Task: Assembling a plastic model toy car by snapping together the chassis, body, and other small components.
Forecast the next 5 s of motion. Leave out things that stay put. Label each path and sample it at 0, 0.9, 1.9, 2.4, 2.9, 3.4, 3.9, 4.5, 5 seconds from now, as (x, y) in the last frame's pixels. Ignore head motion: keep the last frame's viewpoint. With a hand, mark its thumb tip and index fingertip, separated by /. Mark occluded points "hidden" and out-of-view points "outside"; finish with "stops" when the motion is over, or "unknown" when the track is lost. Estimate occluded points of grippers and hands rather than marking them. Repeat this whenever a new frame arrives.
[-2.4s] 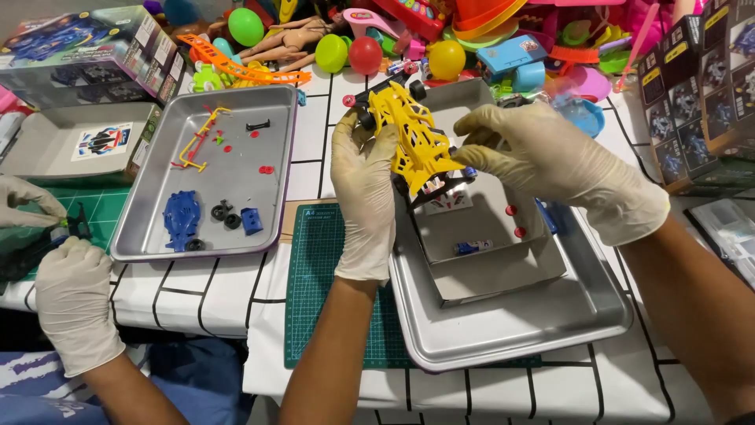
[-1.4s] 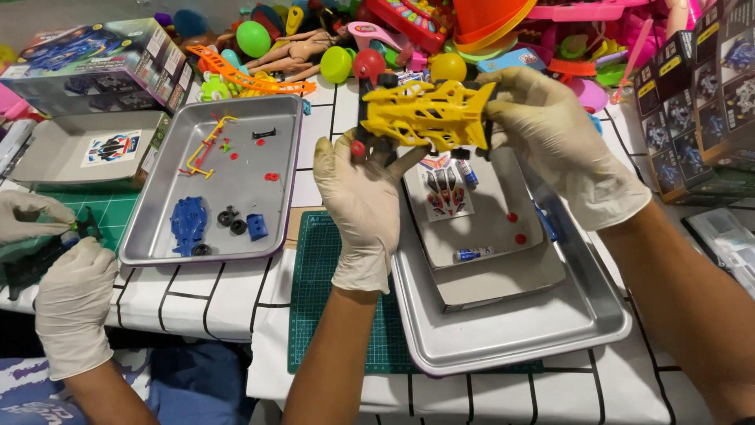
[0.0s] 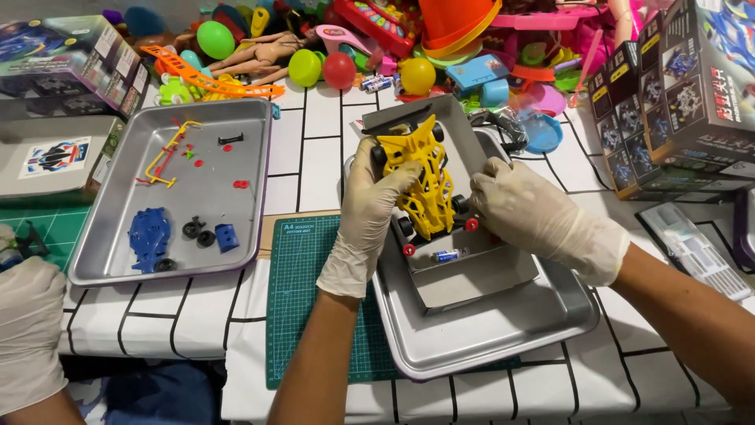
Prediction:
yellow and black model car: (421, 183) (433, 199) (388, 178) (424, 201) (429, 202) (424, 202) (414, 180) (413, 181) (426, 194)
small red roller: hidden (468, 121) (478, 124) (482, 125) (470, 129) (466, 127) (423, 105) (409, 107) (432, 115)
left hand: (422, 164)/(403, 139) (421, 187)/(387, 148) (368, 158)/(351, 134) (421, 178)/(409, 143) (427, 182)/(423, 154) (420, 184)/(408, 145) (406, 170)/(364, 138) (415, 174)/(391, 148) (433, 180)/(413, 158)
right hand: (483, 211)/(486, 201) (460, 131)/(461, 109) (445, 201)/(441, 190) (477, 132)/(476, 113) (462, 139)/(458, 118) (460, 139)/(457, 116) (505, 136)/(505, 112) (493, 205)/(493, 208) (490, 206)/(496, 211)

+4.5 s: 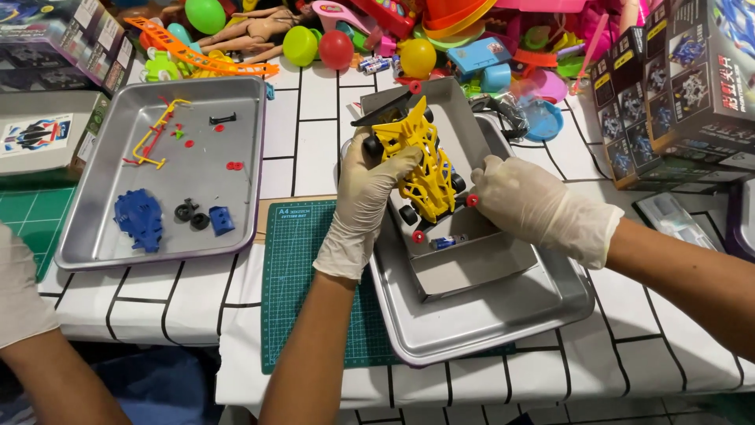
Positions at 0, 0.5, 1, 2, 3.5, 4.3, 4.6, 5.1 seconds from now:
yellow and black model car: (416, 165) (429, 179) (430, 180) (434, 189) (450, 174) (446, 162) stops
small red roller: (415, 86) (438, 96) (439, 96) (442, 110) (464, 105) stops
left hand: (418, 158)/(393, 130) (437, 164)/(416, 141) (439, 169)/(418, 139) (429, 180)/(412, 156) (469, 179)/(442, 109) (466, 178)/(440, 104) (473, 182)/(442, 103) (469, 176)/(444, 104)
right hand: (495, 192)/(494, 195) (491, 193)/(497, 199) (489, 199)/(491, 194) (450, 118)/(455, 111) (462, 102)/(474, 97) (463, 99)/(477, 96) (462, 101)/(474, 100) (471, 102)/(478, 98)

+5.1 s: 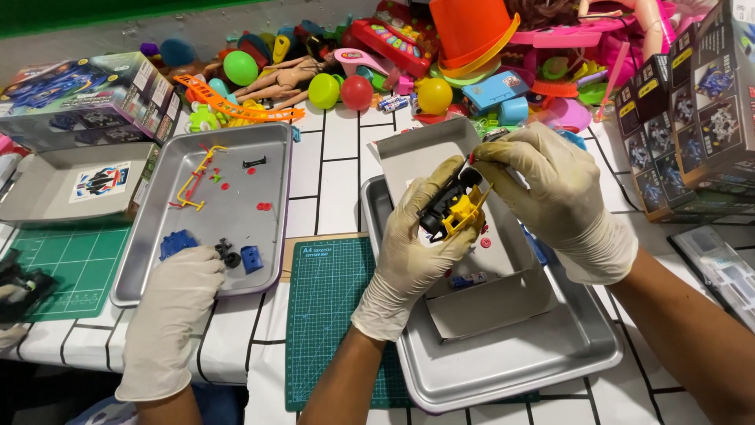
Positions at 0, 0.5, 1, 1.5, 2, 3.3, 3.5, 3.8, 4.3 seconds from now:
yellow and black model car: (457, 210) (460, 213) (463, 216) (463, 212) (468, 215) (467, 216) (469, 215) (460, 206) (392, 191)
small red roller: (471, 158) (478, 161) (484, 161) (480, 158) (486, 164) (488, 164) (490, 165) (477, 154) (363, 130)
left hand: (479, 225)/(452, 158) (476, 230)/(461, 169) (475, 228)/(468, 172) (469, 222)/(462, 172) (476, 220)/(471, 177) (468, 218)/(473, 180) (467, 212)/(478, 179) (462, 214)/(455, 169) (391, 175)/(361, 167)
right hand: (478, 155)/(483, 153) (483, 158)/(493, 151) (491, 159)/(497, 160) (481, 158)/(493, 155) (498, 165)/(493, 162) (498, 156)/(503, 161) (494, 169)/(499, 171) (489, 175)/(482, 152) (484, 243)/(479, 220)

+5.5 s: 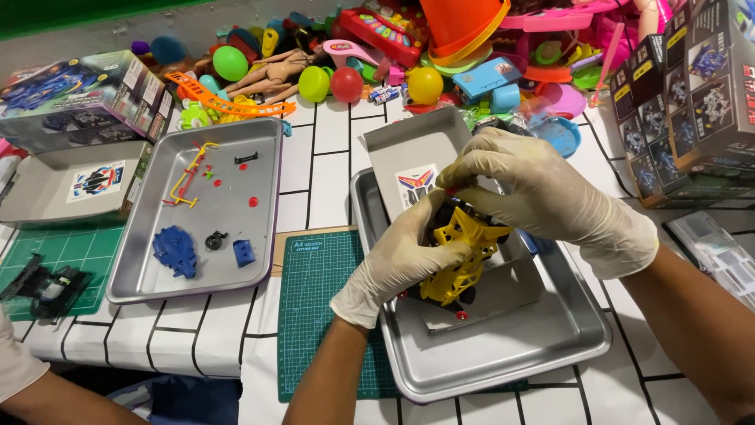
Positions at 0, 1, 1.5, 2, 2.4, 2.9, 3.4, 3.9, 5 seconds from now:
yellow and black model car: (460, 250) (459, 249) (461, 251) (459, 249) (365, 189) (363, 190) (376, 194) (382, 199) (386, 200)
small red roller: hidden hidden hidden hidden (364, 121) (359, 121) (376, 128) (385, 133) (392, 132)
small red roller: (452, 189) (452, 189) (456, 191) (449, 182) (314, 156) (306, 156) (319, 158) (328, 157) (333, 159)
left hand: (472, 243)/(467, 182) (470, 248)/(469, 186) (474, 248)/(472, 186) (470, 236)/(466, 173) (343, 170)/(334, 154) (356, 165)/(331, 153) (378, 174)/(351, 157) (388, 181)/(360, 164) (391, 179)/(367, 163)
right hand: (457, 186)/(445, 183) (461, 184)/(447, 178) (468, 184)/(451, 179) (466, 186)/(451, 163) (470, 174)/(457, 156) (456, 228)/(449, 202) (490, 249)/(492, 226) (479, 265)/(487, 233) (452, 204)/(447, 186)

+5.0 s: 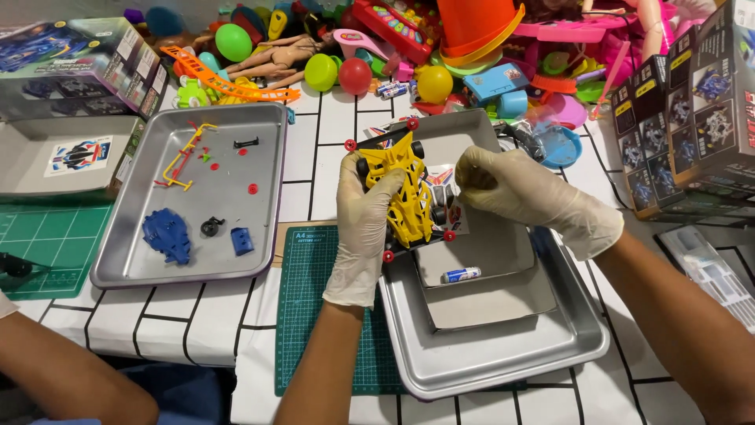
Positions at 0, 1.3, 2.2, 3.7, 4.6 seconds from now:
yellow and black model car: (401, 191) (449, 216) (441, 195) stops
small red roller: (413, 123) (485, 155) hidden (477, 137) (477, 138)
small red roller: (350, 145) (417, 153) (423, 165) (436, 177) (436, 177)
left hand: (408, 170)/(383, 153) (460, 200)/(445, 146) (470, 206)/(438, 154) (465, 197)/(437, 158) (464, 200)/(437, 159)
right hand: (461, 200)/(458, 182) (476, 148)/(479, 133) (457, 177)/(472, 160) (441, 174)/(460, 175) (440, 175)/(456, 177)

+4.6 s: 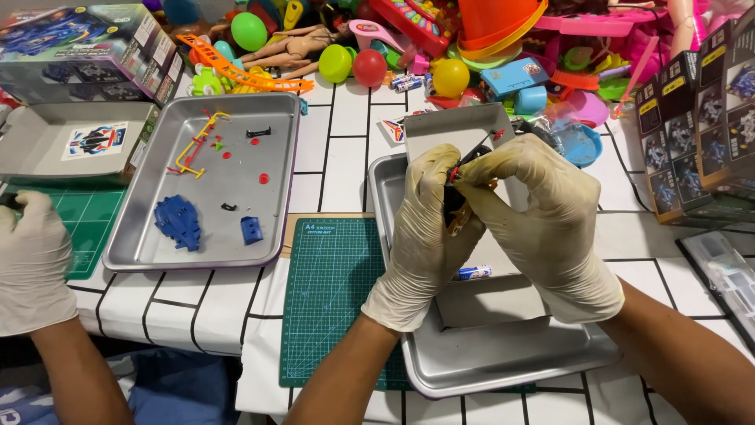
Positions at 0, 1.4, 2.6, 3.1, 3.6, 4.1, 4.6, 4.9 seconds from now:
yellow and black model car: (458, 198) (460, 201) (519, 236) outside outside outside outside outside
small red roller: (497, 135) (497, 136) hidden outside outside outside outside hidden
small red roller: (453, 174) (455, 174) (538, 222) outside outside outside outside outside
left hand: (481, 198)/(454, 155) (485, 196)/(458, 152) (525, 224)/(537, 184) outside outside outside outside outside
right hand: (457, 171)/(475, 174) (458, 166)/(475, 167) (573, 236)/(595, 236) outside unknown

